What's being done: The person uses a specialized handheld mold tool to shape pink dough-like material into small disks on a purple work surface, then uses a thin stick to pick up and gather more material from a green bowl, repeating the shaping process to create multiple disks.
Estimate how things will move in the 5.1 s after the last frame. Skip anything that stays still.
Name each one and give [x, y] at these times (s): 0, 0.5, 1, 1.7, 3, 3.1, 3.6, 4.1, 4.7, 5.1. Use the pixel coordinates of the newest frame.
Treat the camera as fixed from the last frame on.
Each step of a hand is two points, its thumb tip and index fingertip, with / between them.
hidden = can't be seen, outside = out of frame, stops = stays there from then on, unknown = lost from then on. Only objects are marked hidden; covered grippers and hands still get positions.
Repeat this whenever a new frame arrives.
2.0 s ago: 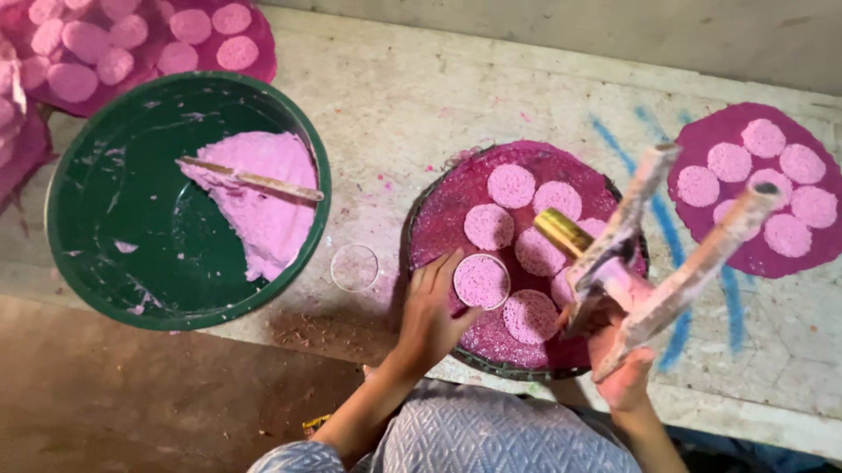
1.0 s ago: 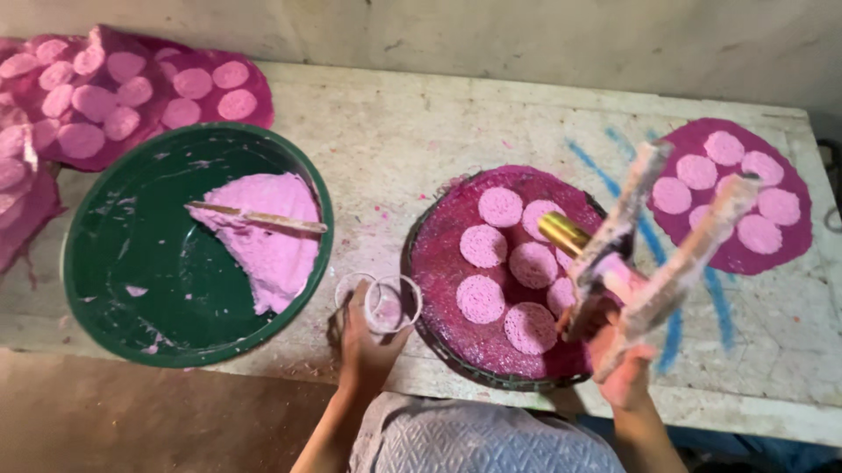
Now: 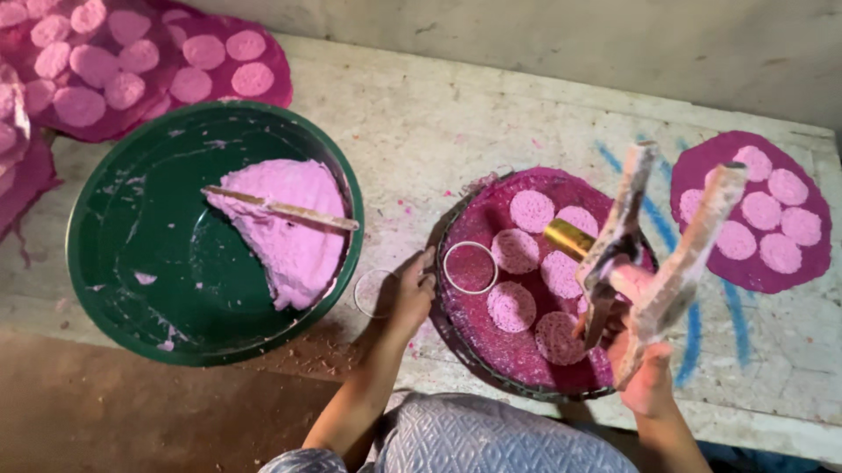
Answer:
wooden dough press with brass nozzle: [629, 279] [508, 291] [480, 233] [481, 227] [487, 142] [462, 123] [417, 150] [421, 161] stops
thin white ring mold: [470, 267] [470, 267] [470, 267] [470, 267] [470, 267] [470, 267] [441, 285] [407, 318] [430, 322] [430, 322]
purple mesh sheet with pink disks: [542, 279] [542, 279] [542, 279] [542, 279] [542, 279] [542, 279] [542, 279] [542, 279] [564, 284] [556, 277]
left hand: [434, 277]/[432, 250] [377, 223]/[441, 183] [353, 195]/[370, 187] [372, 181]/[393, 179] [422, 248]/[419, 219] [471, 288]/[438, 234] [459, 312]/[417, 257] [434, 301]/[424, 271] [494, 227]/[485, 211] [479, 204]/[475, 201]
right hand: [665, 352]/[621, 278] [581, 291]/[549, 328] [514, 237]/[534, 278] [516, 240]/[518, 251] [511, 183]/[502, 184] [478, 170]/[493, 170] [431, 181]/[461, 158] [556, 202]/[571, 174] [662, 290]/[671, 286] [667, 282]/[673, 273]

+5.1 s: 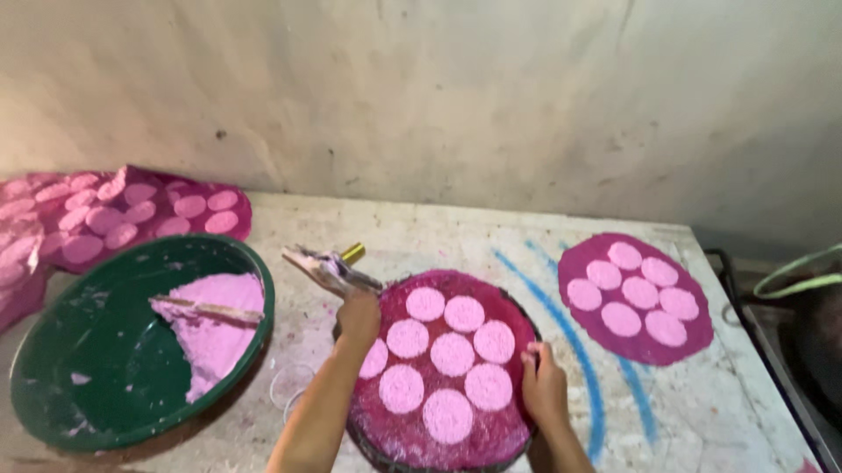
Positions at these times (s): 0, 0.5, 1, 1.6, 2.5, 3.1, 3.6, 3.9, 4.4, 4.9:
wooden dough press with brass nozzle: [331, 271] [331, 271] [331, 271] [331, 271] [331, 271] [331, 271] [331, 271] [342, 261] [369, 227] [388, 337]
thin white ring mold: [304, 409] [304, 409] [304, 409] [304, 409] [304, 409] [304, 409] [304, 409] [304, 409] [360, 355] [354, 351]
purple mesh sheet with pink disks: [445, 365] [444, 366] [447, 364] [444, 363] [648, 368] [679, 395] [595, 354] stops
left hand: [372, 303]/[370, 301] [374, 305]/[368, 301] [381, 309]/[376, 299] [371, 313]/[372, 304] [558, 290]/[576, 278] [552, 334]/[561, 319] [281, 426]/[278, 404] [296, 412]/[282, 414] [346, 352]/[339, 353] [309, 276]/[324, 285]
right hand: [525, 355]/[531, 346] [523, 359]/[528, 356] [527, 361]/[529, 354] [524, 358]/[525, 352] [777, 360]/[773, 358] [748, 409]/[752, 397] [385, 309]/[394, 283] [349, 293]/[372, 262] [388, 260]/[377, 277] [426, 336]/[431, 383]

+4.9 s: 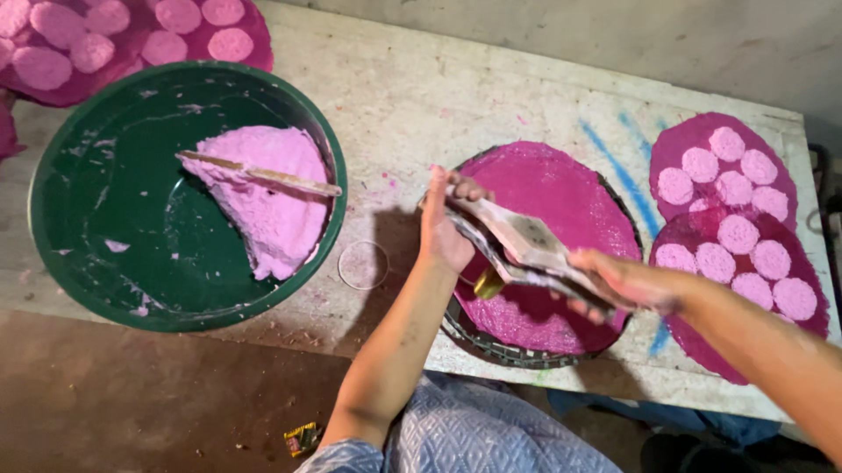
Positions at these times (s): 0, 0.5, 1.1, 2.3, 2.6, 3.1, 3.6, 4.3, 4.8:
wooden dough press with brass nozzle: [520, 247] [488, 242] [485, 238] [340, 426] [220, 297] [211, 234] [172, 222] [111, 138] [143, 221]
green plastic bowl: [188, 196] [188, 196] [188, 196] [188, 196] [188, 196] [188, 196] [188, 196] [277, 174] [232, 176]
thin wooden stick: [261, 173] [261, 173] [261, 173] [261, 173] [261, 173] [261, 173] [261, 173] [261, 173] [301, 160]
left hand: [438, 167]/[454, 180] [400, 188]/[411, 206] [404, 181]/[412, 200] [323, 389]/[351, 372] [148, 338]/[194, 309] [207, 285]/[221, 266] [183, 277]/[182, 257] [138, 171]/[140, 160] [177, 236]/[162, 221]
right hand: [572, 254]/[566, 301] [527, 247]/[563, 287] [520, 248]/[531, 269] [397, 470]/[440, 424] [401, 237]/[379, 221] [237, 206]/[141, 218] [321, 92]/[287, 40] [391, 171]/[408, 161] [345, 167]/[329, 148]

